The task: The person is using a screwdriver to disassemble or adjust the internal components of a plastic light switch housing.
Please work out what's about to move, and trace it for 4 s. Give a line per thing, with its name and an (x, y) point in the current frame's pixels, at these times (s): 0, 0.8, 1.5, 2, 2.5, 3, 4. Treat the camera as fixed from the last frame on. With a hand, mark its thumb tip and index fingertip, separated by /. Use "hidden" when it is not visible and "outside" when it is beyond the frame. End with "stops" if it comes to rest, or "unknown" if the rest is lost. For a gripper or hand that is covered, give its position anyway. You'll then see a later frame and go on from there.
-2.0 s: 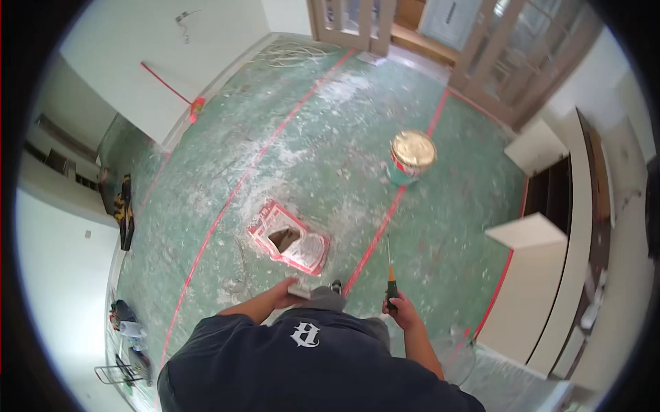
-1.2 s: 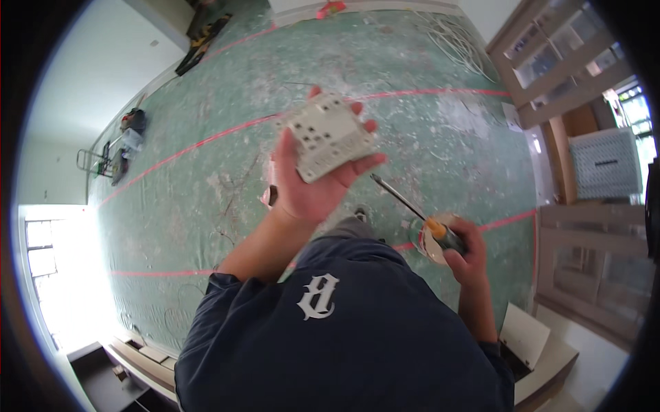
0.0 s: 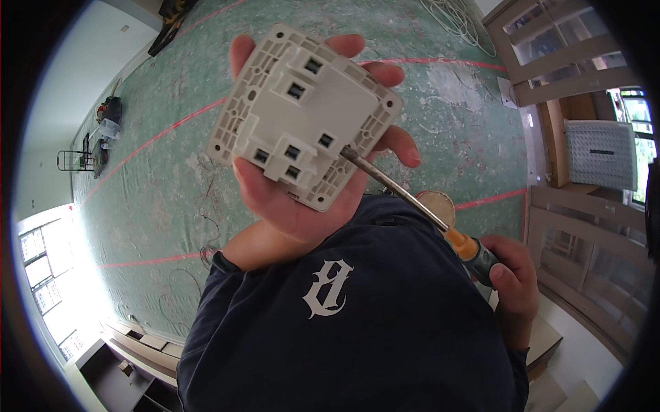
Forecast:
white plastic light switch housing: (304, 116) (291, 92) (241, 84) (260, 68) (284, 69) (270, 73) (276, 76)
screwdriver with green and orange handle: (457, 241) (453, 237) (437, 231) (438, 204) (436, 217) (437, 207) (465, 231)
left hand: (212, 170)/(254, 30) (197, 119)/(267, 5) (171, 137)/(209, 19) (183, 108)/(224, 14) (207, 92)/(257, 11) (193, 103)/(246, 15) (195, 119)/(262, 9)
right hand: (493, 270)/(472, 253) (505, 285)/(466, 258) (444, 251)/(468, 217) (523, 216)/(459, 229) (463, 266)/(483, 229) (521, 247)/(479, 221) (492, 283)/(500, 232)

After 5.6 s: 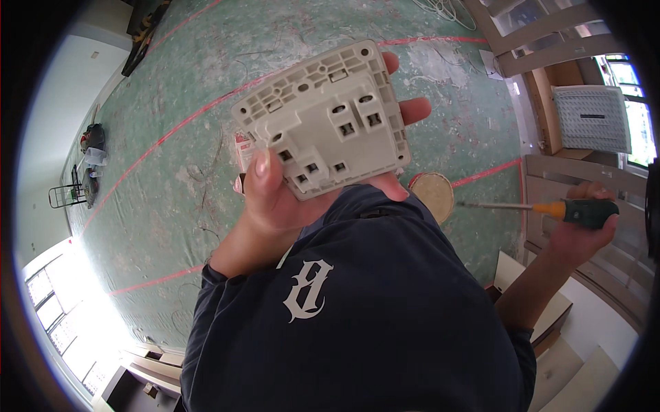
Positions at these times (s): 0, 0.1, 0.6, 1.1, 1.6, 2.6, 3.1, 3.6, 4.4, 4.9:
white plastic light switch housing: (328, 121) (326, 123) (367, 160) (404, 173) (426, 156) (434, 146) (434, 145) (430, 152) (404, 126) (390, 131)
screwdriver with green and orange handle: (549, 209) (552, 198) (545, 191) (541, 193) (483, 174) (557, 180) (586, 215) (574, 221) (551, 198) (537, 210)
left hand: (237, 148)/(359, 33) (231, 129)/(355, 35) (274, 144)/(385, 90) (376, 147)/(406, 142) (429, 147)/(399, 82) (459, 190)/(409, 97) (451, 185)/(409, 99) (411, 168)/(413, 110) (412, 163)/(381, 98) (414, 188)/(353, 93)
right hand: (613, 224)/(598, 193) (617, 218)/(603, 188) (609, 212)/(599, 183) (607, 199)/(593, 174) (458, 178)/(462, 164) (623, 211)/(613, 188) (627, 237)/(615, 211) (630, 252)/(620, 213) (624, 205)/(597, 185) (596, 219)/(576, 197)

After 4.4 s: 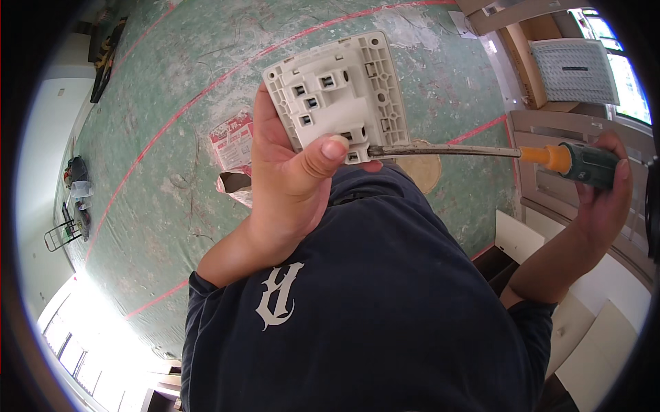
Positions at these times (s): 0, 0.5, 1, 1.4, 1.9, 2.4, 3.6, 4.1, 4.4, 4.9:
white plastic light switch housing: (338, 99) (319, 109) (317, 110) (310, 104) (305, 110) (306, 115) hidden (288, 120) (296, 119) (301, 121)
screwdriver with green and orange handle: (541, 156) (526, 171) (540, 177) (529, 176) (509, 181) (511, 188) (524, 176) (558, 151) (520, 113) (460, 162)
left hand: (346, 142)/(315, 73) (353, 173)/(278, 76) (362, 190)/(274, 68) (319, 149)/(296, 63) (314, 157)/(281, 67) (302, 147)/(294, 74) unknown
right hand: (626, 162)/(592, 139) (596, 178)/(569, 153) (600, 203)/(576, 158) (578, 243)/(584, 170) (578, 204)/(541, 178) (558, 234)/(555, 174) (547, 221)/(571, 169) (561, 174)/(593, 143) (519, 150)/(523, 137) (470, 179)/(471, 187)

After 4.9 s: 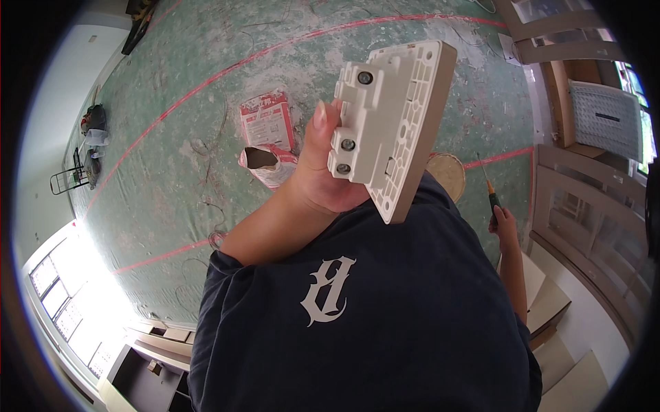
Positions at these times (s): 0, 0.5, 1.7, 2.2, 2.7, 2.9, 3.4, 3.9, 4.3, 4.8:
white plastic light switch housing: (392, 126) (378, 92) (253, 326) (271, 359) (217, 308) (244, 317) (135, 291) (122, 274) (102, 259) (86, 250)
screwdriver with green and orange handle: (490, 187) (505, 150) (420, 103) (320, 143) (157, 180) (126, 191) (104, 200) (91, 206) (78, 212) (71, 218)
left hand: (294, 103)/(398, 57) (325, 66)/(390, 39) (245, 336)/(220, 281) (268, 369)/(255, 347) (214, 317)/(219, 308) (239, 322)/(245, 315) (134, 295)/(136, 290) (121, 278)/(123, 272) (101, 264)/(104, 258) (85, 252)/(87, 247)
right hand: (496, 206)/(494, 214) (500, 181)/(509, 170) (432, 116)/(429, 112) (333, 136)/(337, 131) (227, 155)/(231, 149) (133, 191)/(135, 189) (158, 193)/(161, 190) (95, 204)/(97, 201) (83, 212)/(84, 210) (76, 218)/(78, 214)

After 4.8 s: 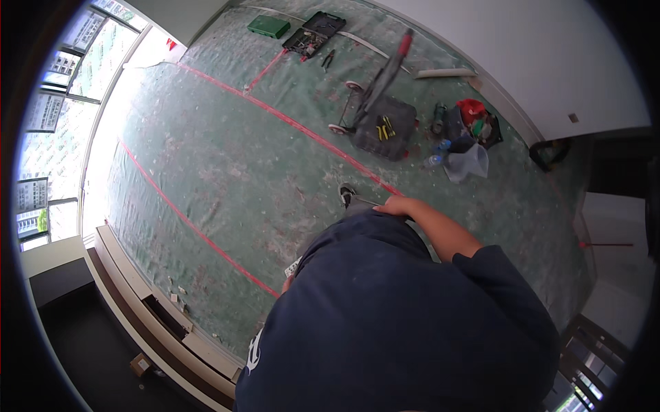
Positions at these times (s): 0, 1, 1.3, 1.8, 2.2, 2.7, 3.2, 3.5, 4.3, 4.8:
white plastic light switch housing: (293, 268) (204, 74) (251, 33) (262, 12) (275, 7) (287, 11) stops
screwdriver with green and orange handle: (384, 206) (314, 61) (305, 45) (305, 37) stops
black-handled screwdriver: hidden hidden hidden hidden (309, 16) (291, 7) (289, 10) (289, 11) (290, 14) (291, 16)
left hand: (285, 268)/(301, 265) (201, 69)/(209, 77) (247, 29)/(249, 36) (262, 10)/(265, 14) (268, 4)/(276, 9) (278, 5)/(290, 10) (277, 5)/(288, 9) (281, 5)/(288, 9) (288, 7)/(291, 14) (292, 5)/(292, 9)
right hand: (374, 210)/(386, 217) (276, 52)/(280, 54) (309, 50)/(310, 52) (300, 44)/(304, 42) (311, 15)/(312, 16) (296, 3)/(298, 3) (292, 6)/(294, 9) (293, 7)/(294, 12) (290, 15)/(295, 14) (293, 15)/(289, 20)

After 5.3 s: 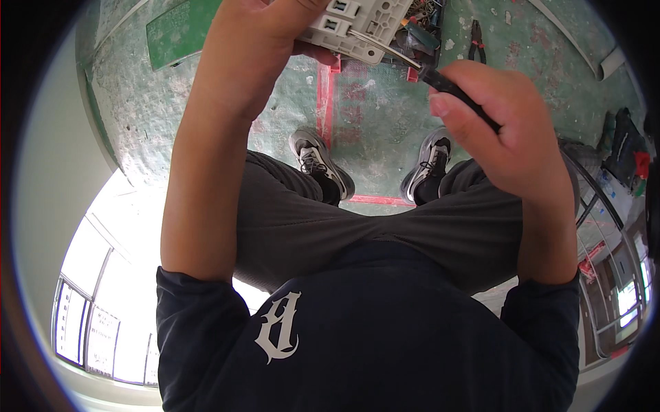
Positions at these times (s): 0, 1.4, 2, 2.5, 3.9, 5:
white plastic light switch housing: (356, 24) (344, 54) (342, 51) (338, 46) outside outside
black-handled screwdriver: (431, 76) (387, 84) (380, 78) (371, 61) (420, 69) (417, 62)
left hand: outside outside outside outside/(336, 2) outside (129, 18)/outside
right hand: (437, 108)/(441, 100) (392, 81)/(390, 117) (382, 84)/(392, 113) (396, 101)/(410, 88) (514, 135)/(521, 86) (473, 109)/(467, 100)

